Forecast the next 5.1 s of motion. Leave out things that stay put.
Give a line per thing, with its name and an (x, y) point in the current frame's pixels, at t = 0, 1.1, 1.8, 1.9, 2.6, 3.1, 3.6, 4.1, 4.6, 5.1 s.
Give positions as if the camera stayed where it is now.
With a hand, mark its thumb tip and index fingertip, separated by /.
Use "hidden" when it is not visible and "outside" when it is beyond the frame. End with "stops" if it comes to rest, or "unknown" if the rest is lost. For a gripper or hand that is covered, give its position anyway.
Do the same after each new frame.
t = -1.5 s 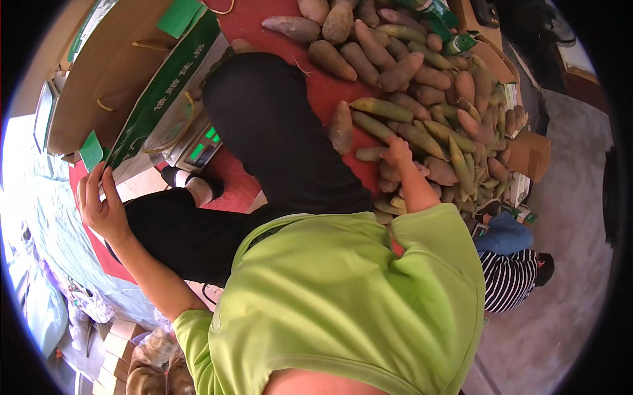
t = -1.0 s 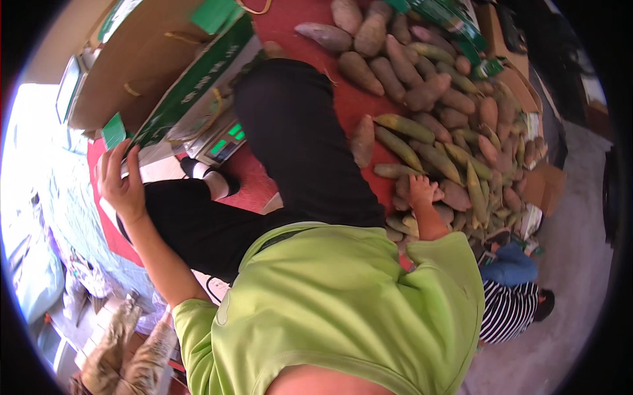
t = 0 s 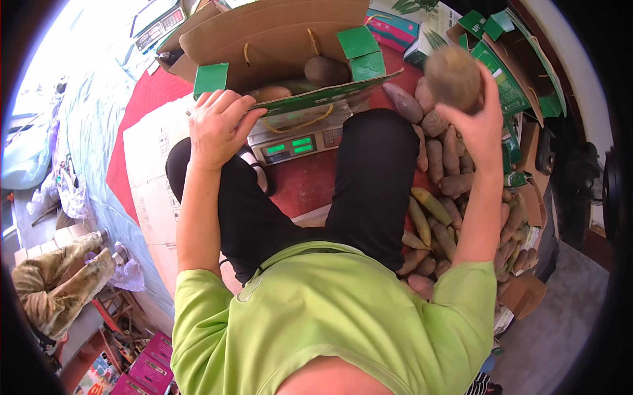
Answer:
green cardboard gift box with yellow handles: (287, 69) (296, 76) (299, 75) (299, 74) (306, 75) (298, 73) (293, 72) (285, 73) (277, 77) (269, 74)
large brown sweet potato: (453, 77) (290, 73) stops
thick green radish: (431, 205) (431, 205) (431, 205) (431, 205) (431, 205) (423, 198) (425, 200) (446, 170) (476, 40) (296, 23)
left hand: (261, 110)/(252, 104) (244, 106)/(241, 99) (238, 96)/(236, 92) (238, 96)/(235, 91) (253, 103)/(245, 95) (260, 102)/(246, 94) (263, 107)/(248, 98) (266, 109)/(249, 102) stops
right hand: (442, 106)/(471, 62) (438, 171)/(443, 164) (418, 230)/(425, 221) (416, 224)/(424, 213) (413, 222)/(419, 211) (419, 223)/(421, 204) (416, 220)/(419, 201) (429, 180)/(442, 166) (490, 57)/(506, 31) (305, 61)/(302, 36)

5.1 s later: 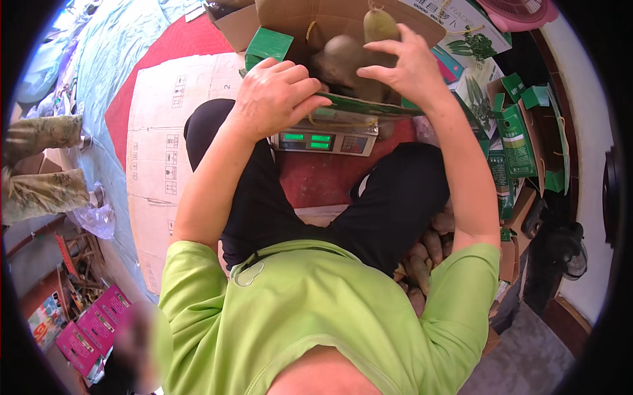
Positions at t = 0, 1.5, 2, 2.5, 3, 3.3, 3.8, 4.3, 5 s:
green cardboard gift box with yellow handles: (341, 67) (348, 89) (356, 94) (354, 86) (350, 80) (347, 79) (339, 72) (340, 71) (313, 57)
thick green radish: (381, 30) (364, 74) stops
left hand: (325, 101)/(313, 89) (321, 98)/(311, 83) (318, 87)/(311, 74) (308, 84)/(297, 72) (313, 90)/(298, 79) (299, 81)/(292, 72) (217, 42)/(220, 46) (261, 51)/(259, 58) (219, 53)/(232, 56)
right hand: (371, 67)/(377, 43) (464, 103)/(462, 94) (406, 199)/(407, 192) (408, 190)/(410, 182) (471, 113)/(470, 104) (461, 52)/(458, 43) (428, 80)/(420, 80) (426, 82)/(418, 78) (423, 43)/(417, 43)

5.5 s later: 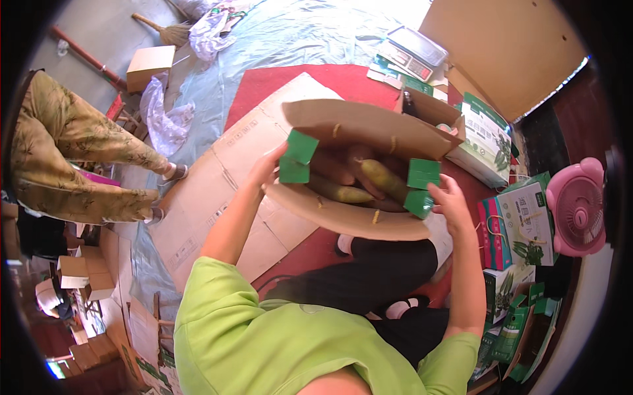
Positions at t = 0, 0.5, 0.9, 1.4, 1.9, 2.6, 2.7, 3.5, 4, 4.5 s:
green cardboard gift box with yellow handles: (358, 173) (242, 226) (235, 246) (232, 240) (220, 234) (212, 242) (208, 246) hidden hidden hidden
left hand: (285, 144)/(293, 147) (182, 209)/(191, 212) (186, 221)/(189, 227) (320, 229)/(321, 214) (295, 243)/(293, 235) (267, 265)/(268, 258) (261, 270)/(264, 263) (320, 203)/(324, 201) (440, 243)/(447, 236) (437, 237)/(441, 230)
right hand: (429, 184)/(434, 176) (289, 235)/(301, 217) (331, 190)/(329, 177) (468, 251)/(470, 242) (460, 279)/(465, 268) (456, 281)/(461, 272) (455, 281)/(461, 271) (452, 273)/(459, 262) (468, 275)/(475, 264) (540, 327)/(542, 326)

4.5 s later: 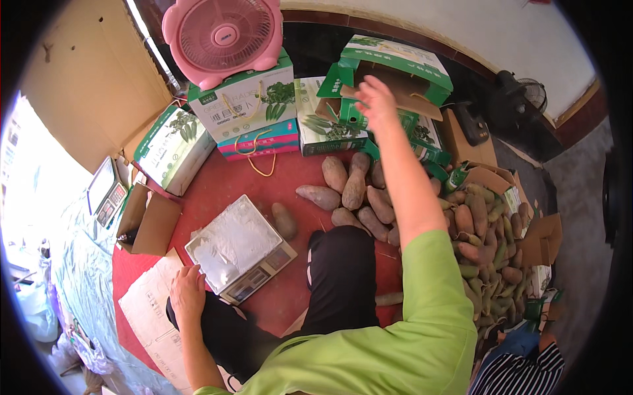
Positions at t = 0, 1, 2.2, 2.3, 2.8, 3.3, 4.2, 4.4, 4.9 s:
green cardboard gift box with yellow handles: (396, 71) (388, 74) (240, 261) (231, 268) (215, 250) (220, 245) (197, 246) stops
left hand: (202, 277)/(197, 269) (192, 286)/(187, 279) (185, 301)/(171, 287) (183, 302)/(170, 287) (177, 300)/(154, 285) (168, 297)/(144, 284) (169, 300)/(169, 297) stops
right hand: (362, 84)/(366, 77) (411, 49)/(414, 51) (232, 224)/(232, 203) (209, 241)/(213, 216) (243, 270)/(228, 237) (272, 215)/(262, 212) (242, 226)/(241, 224) (238, 230)/(238, 229) (239, 231)/(237, 230)

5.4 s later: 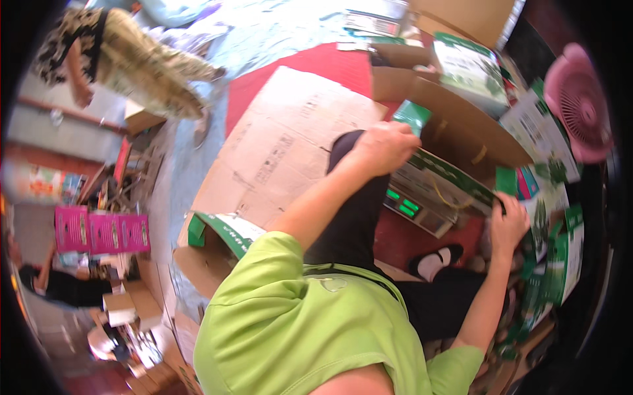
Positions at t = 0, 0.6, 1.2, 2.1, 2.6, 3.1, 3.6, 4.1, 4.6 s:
green cardboard gift box with yellow handles: (455, 158) (456, 155) (451, 166) (450, 148) (453, 176) (456, 172) (456, 171) (452, 165) (452, 167)
long green radish: hidden hidden hidden (426, 365) (430, 359) (434, 353) (530, 253) (444, 149) hidden
left hand: (412, 148)/(414, 145) (416, 151)/(416, 149) (401, 133)/(405, 127) (389, 117)/(392, 111) (402, 136)/(405, 127) (406, 140)/(410, 132) (402, 142)/(404, 137) (403, 144)/(407, 140) (404, 145)/(408, 142)
right hand: (499, 201)/(500, 196) (506, 204)/(503, 192) (467, 316)/(471, 314) (421, 348)/(432, 346) (420, 360)/(432, 354) (422, 351)/(435, 347) (522, 276)/(542, 261) (460, 167)/(463, 146) (436, 157)/(433, 142)

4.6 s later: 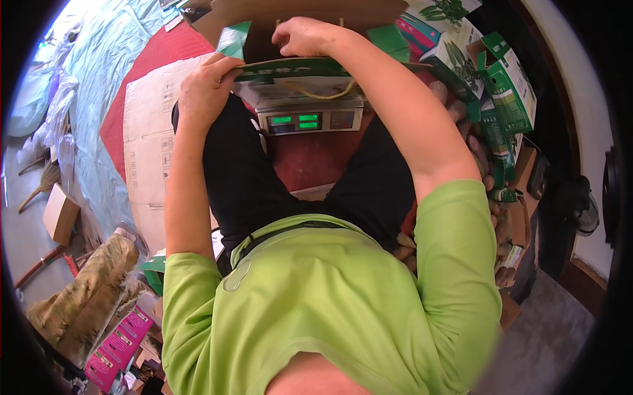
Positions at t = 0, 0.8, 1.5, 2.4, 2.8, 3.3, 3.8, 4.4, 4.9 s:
green cardboard gift box with yellow handles: (307, 54) (314, 45) (313, 48) (320, 57) (318, 59) (315, 60) (311, 56) (306, 46) (309, 61)
tapered green radish: (449, 279) (449, 279) (449, 269) (479, 188) (456, 44) hidden hidden hidden hidden
left hand: (237, 68)/(241, 63) (215, 62)/(218, 53) (219, 58)/(221, 50) (237, 64)/(239, 56) (237, 63)/(239, 55) (237, 63)/(239, 56) (222, 59)/(224, 52) (215, 55)/(216, 47) (224, 59)/(224, 50)
right hand: (288, 57)/(279, 44) (428, 219)/(431, 215) (439, 286)/(451, 280) (472, 189)/(485, 180) (480, 35)/(494, 11) (367, 26)/(363, 17) (455, 165)/(458, 159) (385, 244)/(385, 243) (395, 227)/(389, 232)

